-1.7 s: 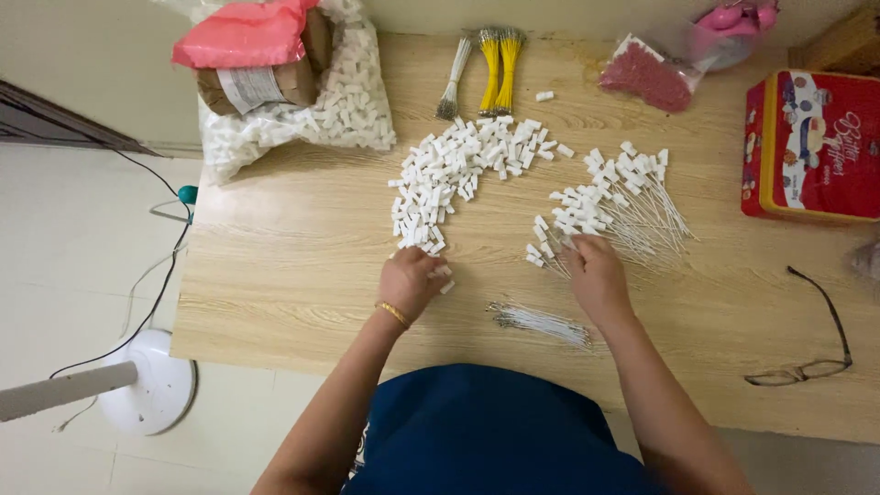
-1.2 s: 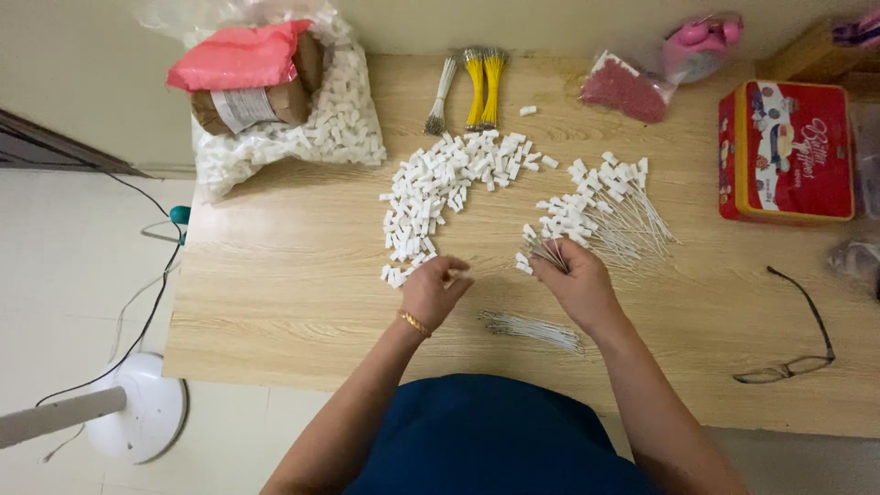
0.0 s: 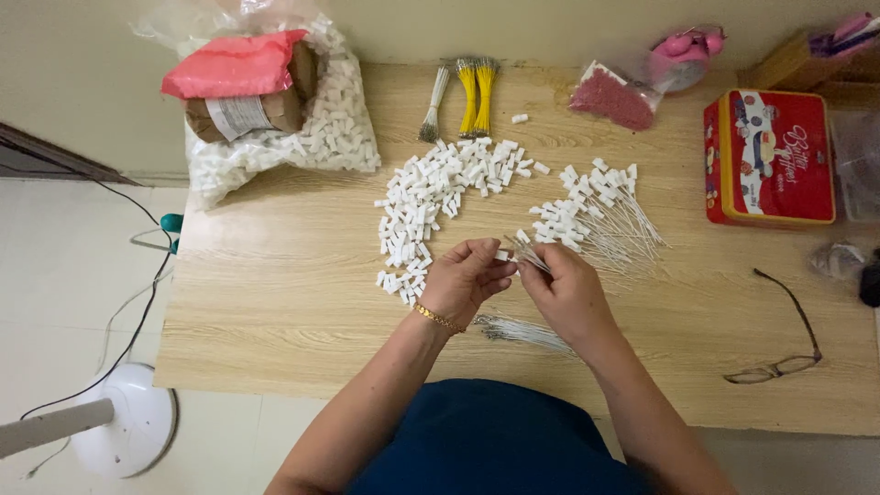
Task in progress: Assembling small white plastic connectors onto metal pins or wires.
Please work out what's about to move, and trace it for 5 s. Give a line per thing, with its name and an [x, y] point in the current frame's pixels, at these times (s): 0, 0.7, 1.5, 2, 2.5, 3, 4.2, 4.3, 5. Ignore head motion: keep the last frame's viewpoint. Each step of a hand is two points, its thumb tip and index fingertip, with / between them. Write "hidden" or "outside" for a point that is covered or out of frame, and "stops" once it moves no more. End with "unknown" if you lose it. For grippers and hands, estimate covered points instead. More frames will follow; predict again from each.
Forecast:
small bunch of white wires: [532, 256] [543, 265] [539, 260] [543, 256] [548, 260] [538, 261] [536, 289] [537, 289] [539, 269]
white plastic connector: hidden hidden [494, 257] [506, 259] [503, 255] [505, 260] [522, 240] [525, 238] hidden
left hand: [489, 240]/[491, 246] [433, 271]/[427, 266] [492, 261]/[495, 253] [504, 262]/[507, 260] [492, 248]/[497, 247] [492, 251]/[497, 249] [535, 256]/[533, 246] [500, 249]/[507, 238] [425, 270]/[421, 269]
right hand: [522, 267]/[525, 261] [544, 275]/[543, 271] [523, 278]/[523, 270] [527, 269]/[524, 266] [530, 270]/[527, 265] [521, 272]/[525, 273] [539, 308]/[549, 303] [541, 305]/[550, 302] [528, 283]/[532, 280]

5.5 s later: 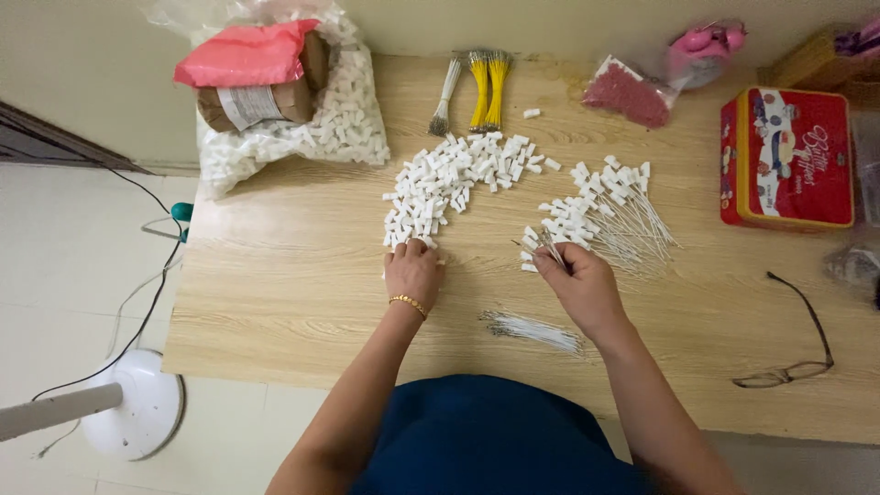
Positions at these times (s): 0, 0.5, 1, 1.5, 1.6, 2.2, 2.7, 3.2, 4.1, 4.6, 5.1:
small bunch of white wires: [553, 252] [559, 252] [554, 243] [555, 242] [554, 242] [547, 248] [543, 255] [571, 234] [557, 249] [562, 244] [550, 247]
white plastic connector: hidden [489, 238] [495, 237] [507, 246] [509, 247] [511, 250] [520, 252] [552, 232] hidden hidden hidden
white plastic connector: hidden [486, 259] [482, 264] [486, 271] [485, 272] [483, 272] [485, 260] [486, 250] [517, 248] stops
left hand: [437, 268]/[433, 261] [484, 240]/[487, 231] [488, 234]/[496, 233] [496, 238]/[506, 237] [497, 240]/[505, 239] [500, 242]/[505, 240] [514, 243]/[512, 249] [482, 244]/[486, 229] [513, 244]/[516, 240] [504, 234]/[510, 233] [504, 237]/[509, 238]
right hand: [538, 261]/[537, 254] [534, 259]/[536, 250] [532, 255]/[530, 250] [532, 258]/[540, 255] [536, 261]/[541, 255] [532, 263]/[532, 257] [534, 263]/[538, 261] [568, 248]/[566, 238] [535, 257]/[537, 248] [537, 258]/[537, 252] [533, 260]/[528, 256]

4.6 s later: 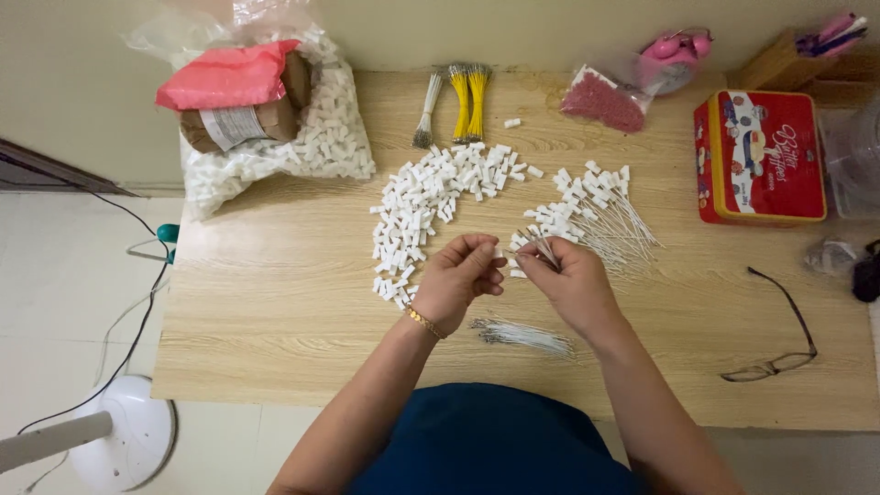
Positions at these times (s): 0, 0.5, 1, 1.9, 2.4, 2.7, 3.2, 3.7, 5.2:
small bunch of white wires: [545, 250] [533, 254] [522, 252] [549, 245] [542, 250] [540, 255] [538, 254] [523, 261] [538, 276]
white plastic connector: hidden hidden hidden hidden [486, 249] [500, 249] [503, 254] [505, 259] hidden
left hand: [488, 243]/[495, 242] [489, 246]/[494, 247] [494, 255]/[496, 256] [413, 259]/[411, 259] [494, 260]/[489, 239] [490, 253]/[497, 238] [495, 255]/[497, 241] [499, 263]/[500, 256] [446, 300]/[442, 287]
right hand: [521, 265]/[521, 259] [517, 268]/[513, 264] [517, 267]/[515, 272] [547, 257]/[543, 245] [523, 260]/[519, 253] [524, 266]/[519, 262] [524, 267]/[525, 260] [514, 271]/[519, 271] [525, 285]/[526, 280]

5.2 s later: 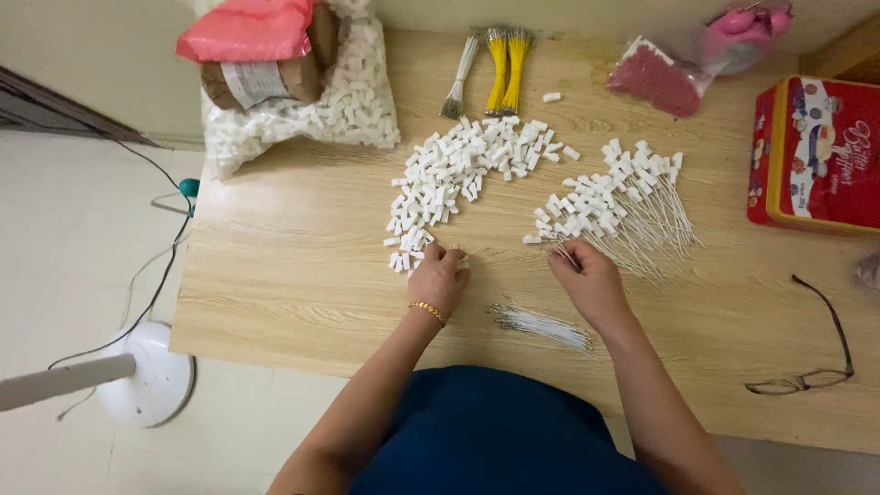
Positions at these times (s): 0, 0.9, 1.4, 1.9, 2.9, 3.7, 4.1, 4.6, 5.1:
white plastic connector: [463, 261] [487, 232] [523, 241] [527, 243] [533, 234] hidden hidden hidden hidden
left hand: [465, 273]/[462, 259] [493, 244]/[492, 232] [509, 241]/[520, 229] [512, 240]/[522, 232] [459, 243]/[456, 227] [513, 242]/[512, 223] stops
right hand: [551, 263]/[553, 259] [546, 259]/[546, 248] [549, 260]/[550, 251] [550, 258]/[551, 251] [557, 248]/[554, 244] [547, 249]/[547, 239] [546, 253]/[547, 247] stops

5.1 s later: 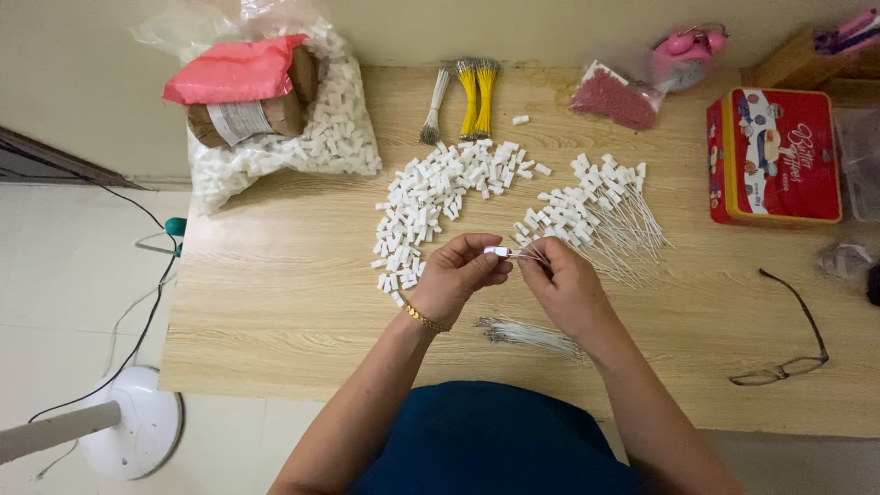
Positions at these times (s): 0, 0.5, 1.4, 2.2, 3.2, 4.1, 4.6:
small bunch of white wires: [532, 256] [531, 258] [548, 255] [534, 255] [539, 255] [524, 259] [552, 260]
white plastic connector: hidden hidden hidden [477, 248] [490, 242] [492, 253] [519, 258]
left hand: [491, 256]/[494, 238] [492, 257]/[496, 241] [422, 284]/[419, 268] [485, 261]/[476, 242] [484, 246]/[488, 227] [493, 257]/[497, 246] [425, 293]/[429, 283]
right hand: [526, 264]/[522, 262] [522, 266]/[519, 264] [549, 263]/[544, 255] [515, 265]/[515, 255] [525, 256]/[522, 256] [511, 267]/[513, 270] [550, 265]/[547, 262]

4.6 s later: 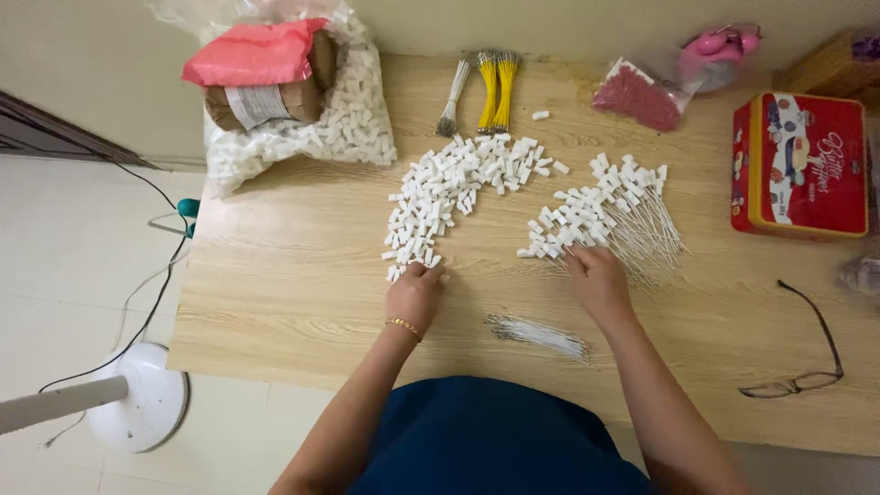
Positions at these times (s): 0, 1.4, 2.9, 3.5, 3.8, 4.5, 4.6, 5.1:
white plastic connector: hidden [504, 238] [540, 256] [539, 274] stops
white plastic connector: hidden hidden hidden hidden [467, 269] [499, 242] [517, 247] [521, 254]
small bunch of white wires: hidden hidden hidden [512, 329] [520, 299] [525, 295] [521, 290] [546, 251]
white wire with metal tip: hidden [539, 252] [558, 260] [581, 292] [581, 292] hidden hidden hidden
left hand: [439, 281]/[443, 271] [506, 237]/[502, 229] [465, 269]/[458, 250] [448, 271]/[446, 264] [470, 275]/[468, 265] [497, 245]/[498, 236] [515, 248]/[517, 239] [513, 259]/[516, 246]
right hand: [570, 259]/[566, 256] [540, 258]/[543, 256] [561, 267]/[556, 260] [520, 329]/[529, 325] [536, 310]/[543, 307] [532, 307]/[531, 301] [520, 303]/[516, 297] [537, 263]/[538, 260]

